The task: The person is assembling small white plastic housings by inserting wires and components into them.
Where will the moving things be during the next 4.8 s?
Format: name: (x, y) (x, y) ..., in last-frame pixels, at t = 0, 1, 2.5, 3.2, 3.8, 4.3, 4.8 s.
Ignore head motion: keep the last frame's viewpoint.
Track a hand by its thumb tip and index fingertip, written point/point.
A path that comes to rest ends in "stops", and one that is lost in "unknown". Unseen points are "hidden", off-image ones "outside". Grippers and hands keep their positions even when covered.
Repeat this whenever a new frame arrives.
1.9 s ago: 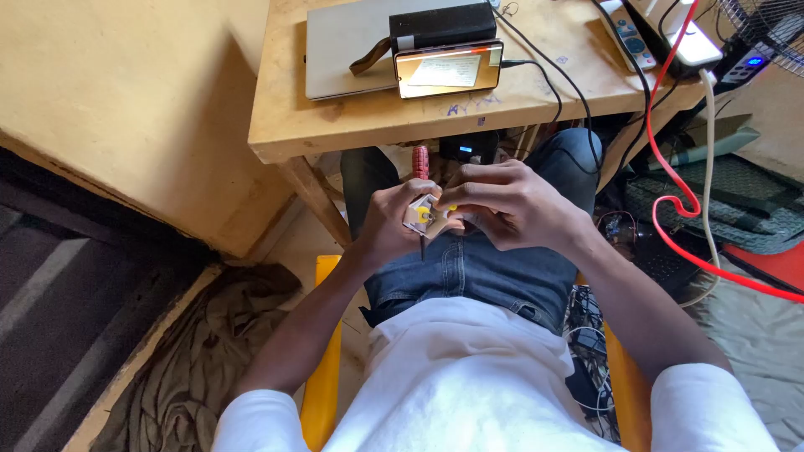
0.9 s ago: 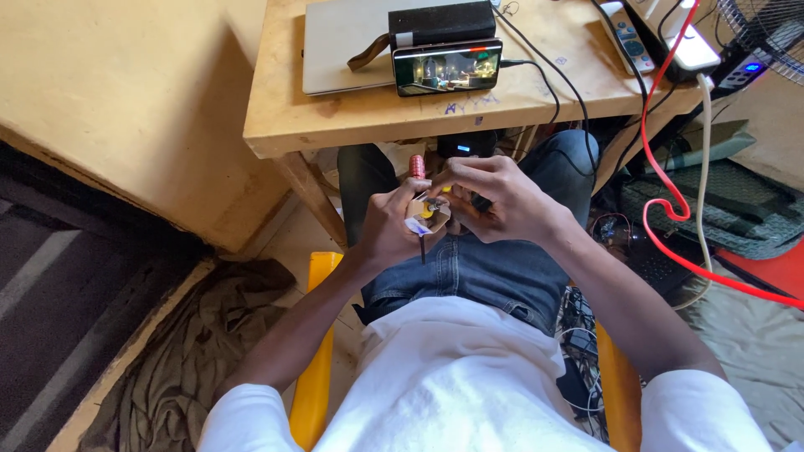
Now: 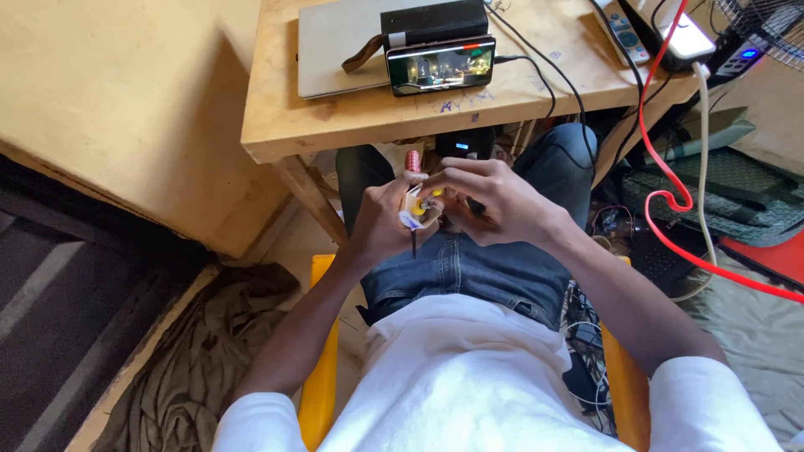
red-handled screwdriver: (413, 163) (416, 165) (420, 168) (415, 244) (414, 247) (436, 180) (435, 180)
left hand: (441, 213)/(426, 189) (440, 208)/(429, 185) (443, 217)/(432, 189) (454, 227)/(440, 205) stops
right hand: (438, 194)/(419, 195) (434, 195)/(427, 191) (434, 191)/(427, 177) (433, 197)/(424, 199) (433, 180)/(431, 186) (436, 216)/(437, 229) (447, 215)/(452, 224)

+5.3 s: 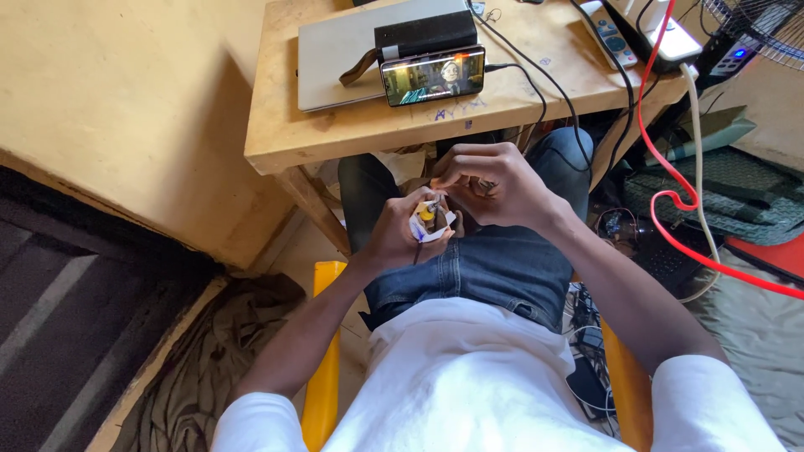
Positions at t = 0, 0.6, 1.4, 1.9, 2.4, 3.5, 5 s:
white housing with yellow parts: (430, 220) (422, 215) (430, 216) (425, 214) (418, 215) (405, 199) (411, 203)
red-handled screwdriver: (418, 252) (428, 181) (435, 188) (429, 184) (428, 181) (396, 234) (404, 235)
left hand: (450, 231)/(445, 211) (445, 224)/(432, 200) (446, 227)/(442, 204) (443, 223)/(435, 202) (445, 221)/(434, 200) (436, 217)/(414, 190) (433, 215)/(423, 199)
right hand: (436, 183)/(443, 191) (431, 213)/(442, 222) (450, 177)/(456, 187) (450, 183)/(458, 199) (423, 217)/(430, 232) (440, 185)/(418, 169) (420, 197)/(408, 186)

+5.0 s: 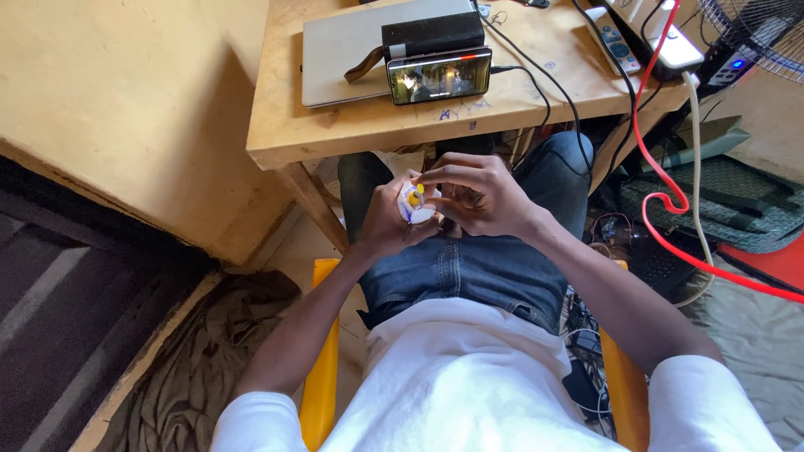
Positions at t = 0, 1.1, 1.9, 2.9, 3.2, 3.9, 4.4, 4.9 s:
white housing with yellow parts: (416, 202) (430, 214) (426, 210) (431, 220) (427, 216) (431, 216) (425, 208) (420, 207)
red-handled screwdriver: (407, 234) (407, 247) hidden (414, 249) (411, 245) (416, 247) (424, 180) (422, 176)
left hand: (437, 215)/(427, 198) (451, 235)/(446, 216) (445, 226)/(433, 207) (450, 234)/(443, 217) (450, 230)/(439, 210) (450, 230)/(441, 208) (443, 220)/(433, 199) (442, 216)/(433, 191)
right hand: (426, 196)/(415, 185) (433, 176)/(424, 177) (427, 186)/(414, 192) (431, 187)/(419, 189) (431, 196)/(421, 201) (438, 187)/(431, 191) (432, 182)/(428, 186) (425, 207)/(428, 204)

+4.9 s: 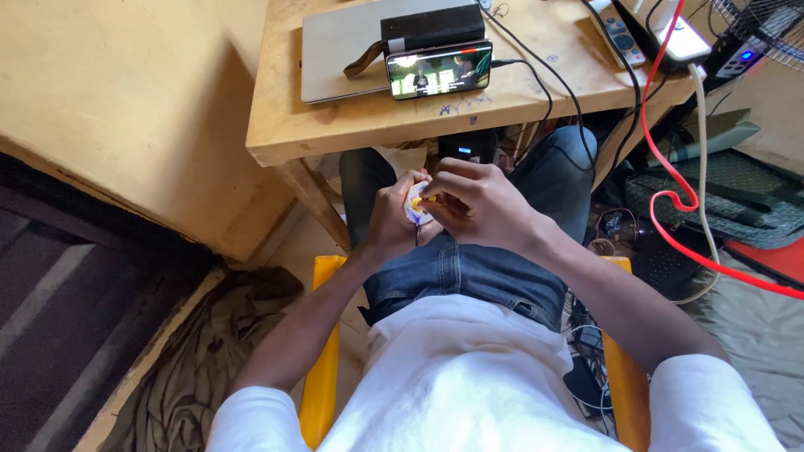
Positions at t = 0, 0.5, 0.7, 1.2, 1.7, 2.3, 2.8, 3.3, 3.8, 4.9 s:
right hand: (423, 204)/(426, 202) (430, 192)/(430, 192) (424, 204)/(423, 207) (426, 193)/(416, 195) (429, 187)/(433, 187) (424, 200)/(427, 199) (432, 192)/(432, 186) stops

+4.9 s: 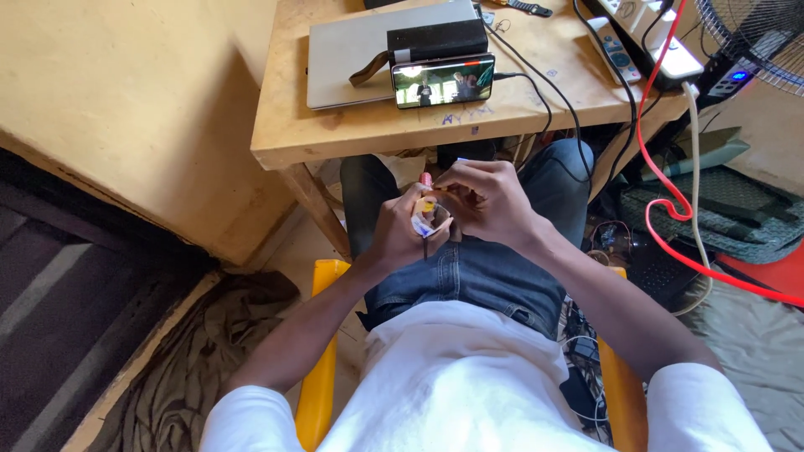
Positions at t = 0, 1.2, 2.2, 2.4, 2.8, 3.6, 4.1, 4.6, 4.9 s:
white housing with yellow parts: (430, 216) (427, 215) (414, 209) (426, 209) (415, 208) (424, 210) (426, 210) (415, 208) (418, 210)
red-handled screwdriver: (426, 180) (422, 177) (412, 172) stops
left hand: (447, 221)/(438, 201) (446, 219)/(432, 199) (430, 216)/(424, 190) (442, 215)/(432, 194) (435, 216)/(426, 191) (439, 214)/(429, 194) (440, 211)/(434, 195) (432, 215)/(425, 190) (439, 217)/(428, 192)
right hand: (437, 191)/(434, 190) (427, 188)/(424, 187) (423, 200)/(416, 202) (435, 178)/(428, 178) (422, 198)/(416, 200) (433, 182)/(429, 184) (432, 185)/(434, 184) (422, 197)/(422, 200) (423, 196)/(423, 200)

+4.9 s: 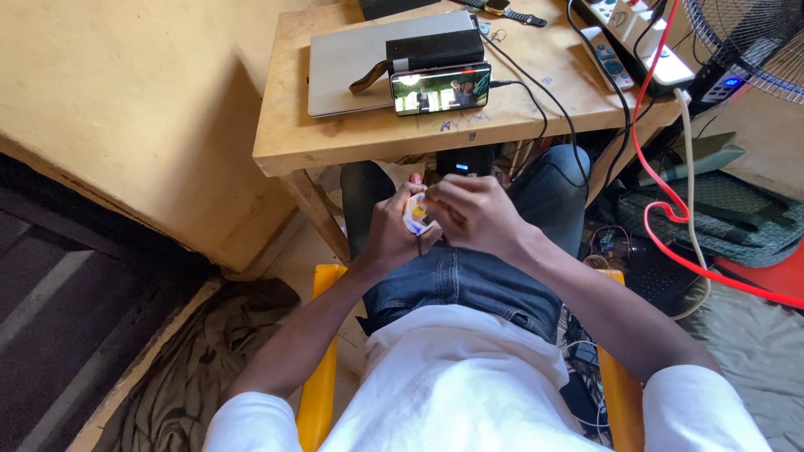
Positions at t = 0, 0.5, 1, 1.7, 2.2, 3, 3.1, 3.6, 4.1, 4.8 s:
red-handled screwdriver: (416, 180) (420, 184) (405, 240) (438, 185) (432, 182) (437, 186) (439, 188) (426, 178) (421, 174) (427, 180)
left hand: (438, 222)/(427, 198) (440, 222)/(431, 206) (442, 220)/(431, 189) (454, 239)/(443, 197) (453, 234)/(442, 196) (457, 236)/(447, 207) (455, 233)/(448, 206) (449, 228)/(436, 193) (446, 226)/(429, 187) (449, 225)/(438, 194)
right hand: (422, 201)/(422, 205) (430, 194)/(432, 197) (433, 196)/(431, 179) (476, 273)/(489, 269) (452, 295)/(478, 286) (439, 313)/(468, 301) (438, 313)/(466, 303) (440, 293)/(465, 287) (440, 291)/(459, 288) (428, 299)/(454, 293)

